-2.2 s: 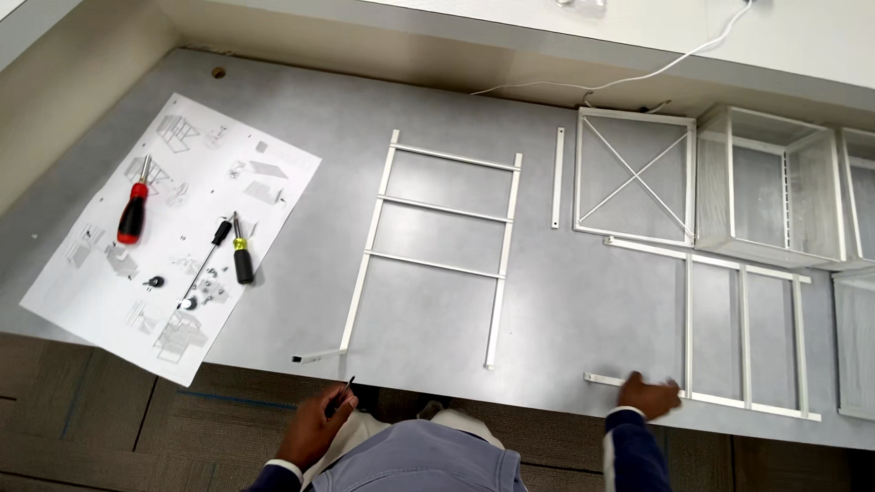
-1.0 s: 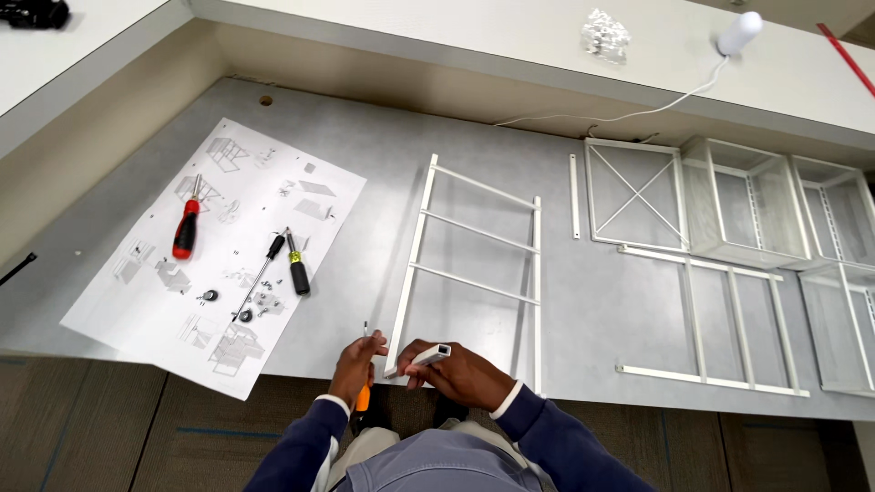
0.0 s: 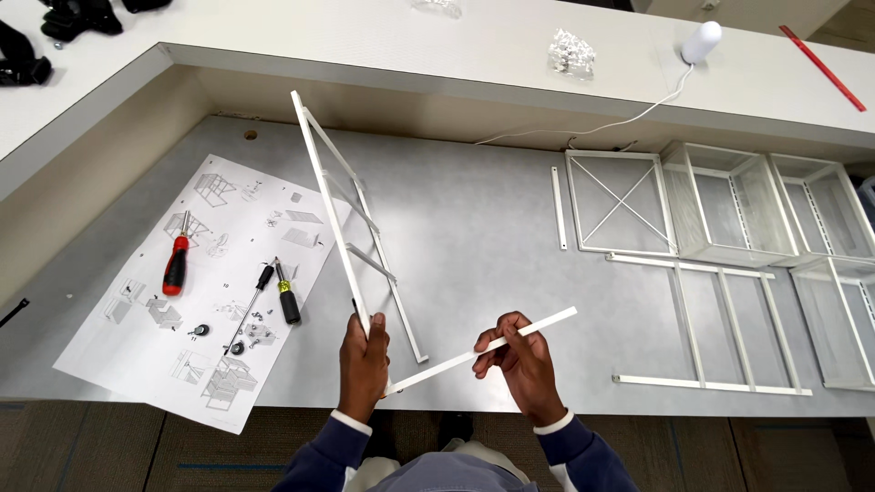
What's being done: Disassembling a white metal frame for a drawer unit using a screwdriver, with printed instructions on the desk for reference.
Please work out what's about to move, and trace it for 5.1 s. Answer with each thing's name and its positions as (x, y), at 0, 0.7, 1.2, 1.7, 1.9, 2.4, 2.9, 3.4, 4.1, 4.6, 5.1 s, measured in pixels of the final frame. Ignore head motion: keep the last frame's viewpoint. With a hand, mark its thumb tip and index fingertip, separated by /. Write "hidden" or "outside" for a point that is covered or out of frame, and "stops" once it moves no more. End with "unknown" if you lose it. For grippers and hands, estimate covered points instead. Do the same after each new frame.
short white metal crossbar: (483, 351) (504, 320) (502, 319) (504, 319) (505, 316) (511, 318) (509, 319) (508, 318) (503, 311) (504, 306) (501, 297)
orange-handled screwdriver: (376, 362) (404, 332) (406, 371) (427, 411) (456, 423) (465, 419) (465, 421) (463, 420) (454, 420) (454, 421) (458, 406)
left hand: (379, 315)/(378, 333) (415, 307)/(408, 319) (410, 310)/(411, 320) (412, 318)/(415, 329) (426, 329)/(427, 337) (436, 341)/(436, 349) (432, 342)/(434, 350) (432, 342)/(433, 352) (423, 340)/(427, 349) (430, 337)/(432, 344) (429, 331)/(430, 340)
right hand: (508, 323)/(500, 337) (527, 294)/(515, 297) (420, 382)/(422, 373) (424, 442)/(419, 434) (454, 446)/(454, 453) (464, 437)/(450, 442) (464, 440)/(449, 445) (470, 437)/(446, 442) (462, 412)/(447, 438) (460, 409)/(438, 434) (456, 404)/(448, 412)

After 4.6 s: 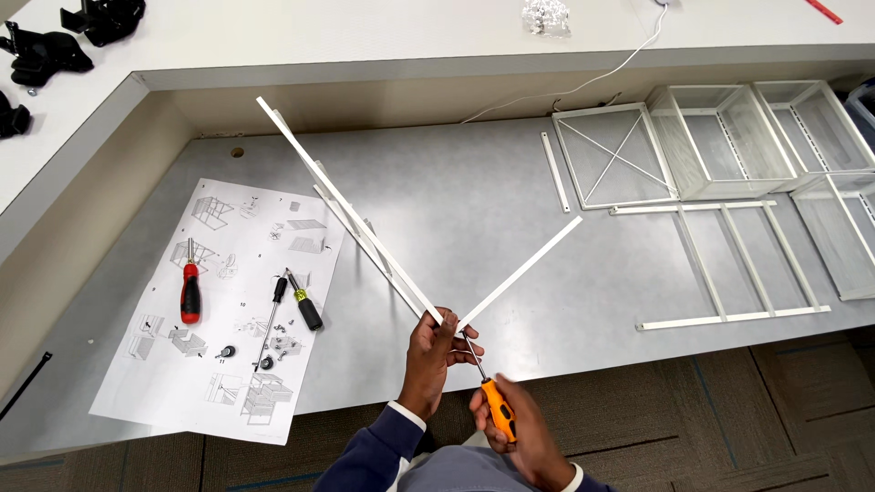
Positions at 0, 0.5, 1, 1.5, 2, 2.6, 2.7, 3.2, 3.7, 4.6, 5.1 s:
short white metal crossbar: (520, 272) (515, 264) (514, 263) (512, 263) (512, 261) (513, 260) stops
orange-handled screwdriver: (491, 391) (492, 376) (497, 374) (495, 374) (493, 372) (490, 374) (492, 369) (493, 372) (500, 360) (495, 363) (493, 359)
left hand: (453, 314)/(456, 322) (452, 308)/(453, 318) (449, 304)/(453, 313) (450, 303)/(453, 312) (450, 302)/(453, 311) (450, 301)/(452, 311) (450, 302)/(452, 310) stops
right hand: (494, 379)/(477, 406) (490, 374)/(483, 384) (504, 365)/(482, 380) (500, 360)/(479, 376) (499, 359)/(479, 377) (487, 364)/(482, 376) (481, 366)/(490, 372) (485, 362)/(484, 360) (494, 360)/(487, 350) (498, 351)/(481, 360) (495, 351)/(477, 354)

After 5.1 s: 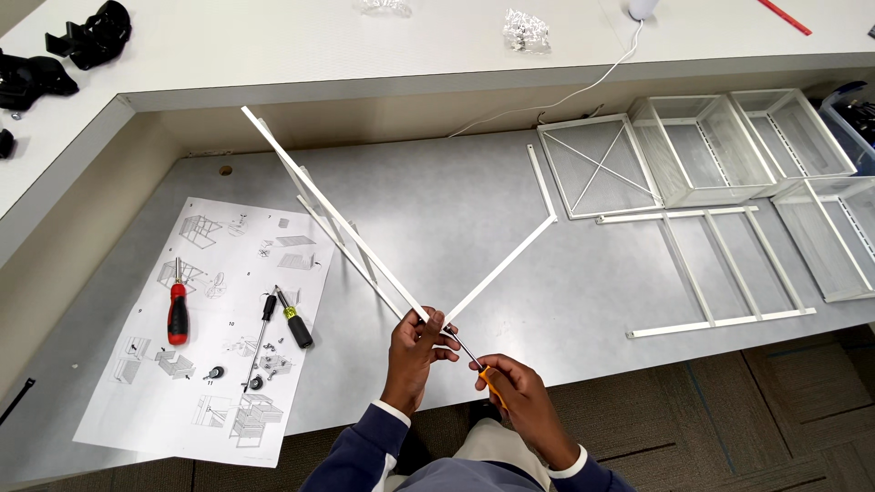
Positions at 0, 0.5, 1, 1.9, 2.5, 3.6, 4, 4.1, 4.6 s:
orange-handled screwdriver: (485, 374) (487, 374) (489, 373) (483, 374) (485, 375) (503, 352) (531, 396) (537, 405) (520, 371)
right hand: (488, 366)/(470, 369) (489, 362)/(471, 371) (477, 376)/(475, 368) (471, 379)/(470, 376) (476, 376)/(473, 376) (494, 325)/(484, 336) (526, 368)/(524, 387) (535, 380)/(526, 397) (512, 340)/(509, 369)

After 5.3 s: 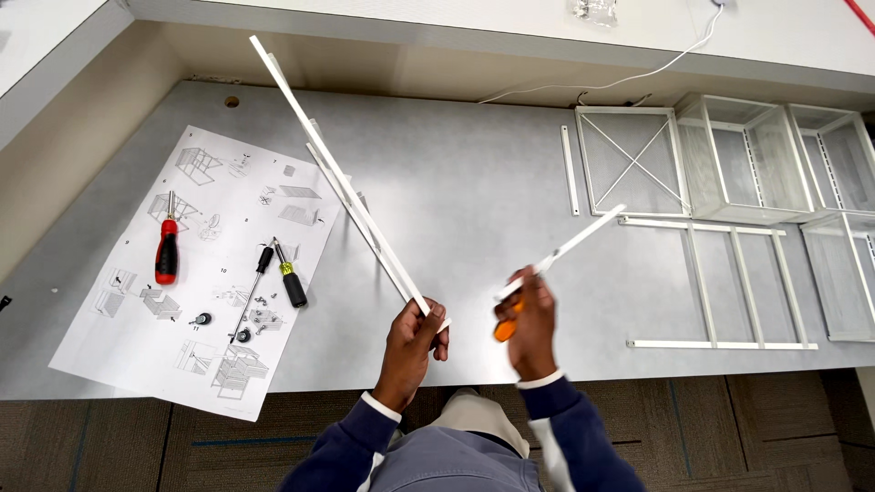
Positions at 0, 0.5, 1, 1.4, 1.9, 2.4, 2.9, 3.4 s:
white ladder-shaped side frame: (346, 189) (341, 196) (345, 182) (362, 188) (366, 180) (364, 180) (355, 179) (352, 179)
short white metal crossbar: (561, 251) (533, 289) (594, 332) (587, 303) (566, 225) (552, 186) (555, 179) (556, 175)
orange-handled screwdriver: (518, 307) (509, 356) (567, 384) (570, 357) (567, 266) (558, 226) (560, 209) (564, 202)
left hand: (442, 306)/(445, 318) (434, 315)/(429, 308) (430, 314)/(424, 308) (428, 311)/(423, 305) (423, 311)/(422, 306) (416, 307)/(419, 308) (411, 309)/(414, 311) (409, 311)/(411, 309)
right hand: (529, 270)/(510, 281) (510, 316)/(500, 321) (562, 350)/(558, 358) (559, 336)/(558, 333) (553, 259)/(554, 260) (547, 214)/(550, 214) (553, 209)/(554, 212) (556, 207)/(557, 207)

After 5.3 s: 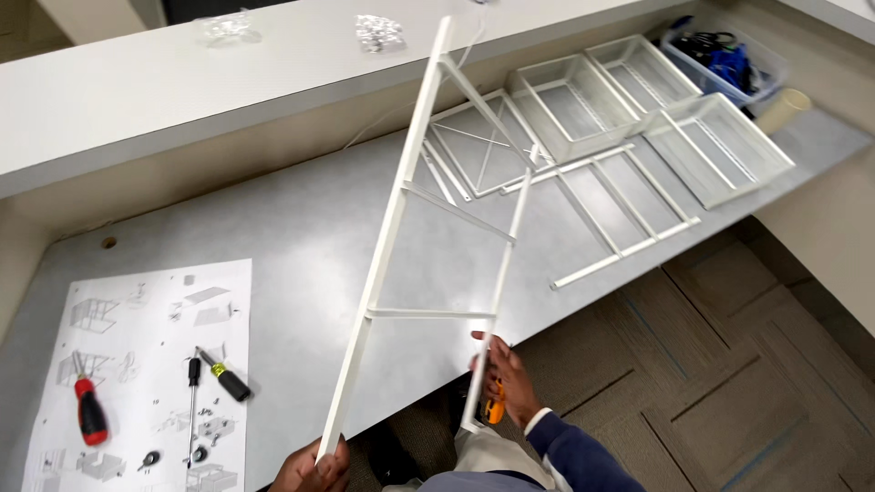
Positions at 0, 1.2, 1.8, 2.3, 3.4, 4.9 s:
white ladder-shaped side frame: (444, 253) (640, 253) (623, 225) (605, 211) stops
orange-handled screwdriver: (494, 399) (691, 357) (637, 323) (618, 303) (609, 291) (324, 432)
left hand: (337, 458)/(338, 475) (529, 279)/(526, 276) (523, 222)/(519, 222) (528, 198)/(507, 196) (504, 349)/(502, 336) (341, 447)/(332, 443)
right hand: (495, 346)/(475, 337) (672, 331)/(670, 349) (650, 282)/(648, 292) (633, 266)/(631, 278) (598, 257)/(602, 268) (473, 358)/(470, 367)

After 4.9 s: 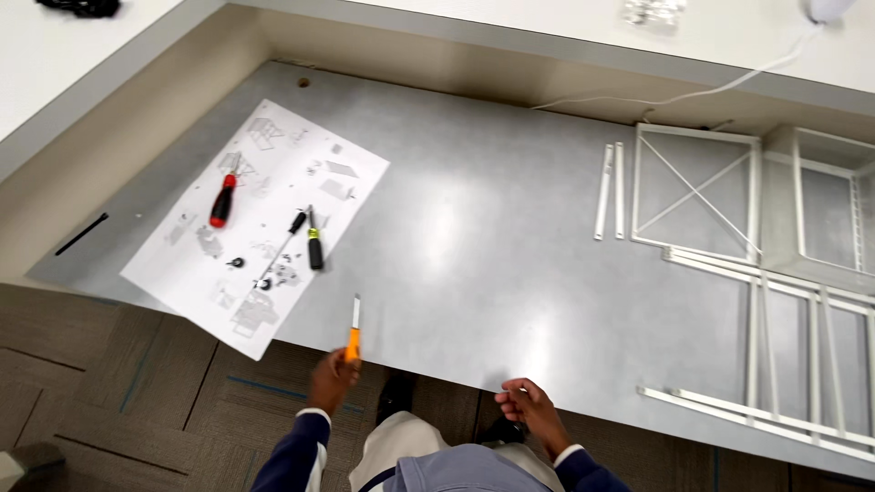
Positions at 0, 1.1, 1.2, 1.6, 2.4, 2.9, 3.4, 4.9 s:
orange-handled screwdriver: (354, 338) (261, 263) (259, 257) (259, 257) (259, 257) (259, 257) hidden hidden
left hand: (357, 359)/(355, 350) (243, 281)/(235, 270) (240, 285)/(232, 272) (331, 390)/(343, 383) outside (436, 476)/(432, 480) (496, 448)/(492, 448) (560, 296)/(566, 289)
right hand: (510, 384)/(502, 389) (482, 484)/(477, 489) outside outside outside outside outside unknown

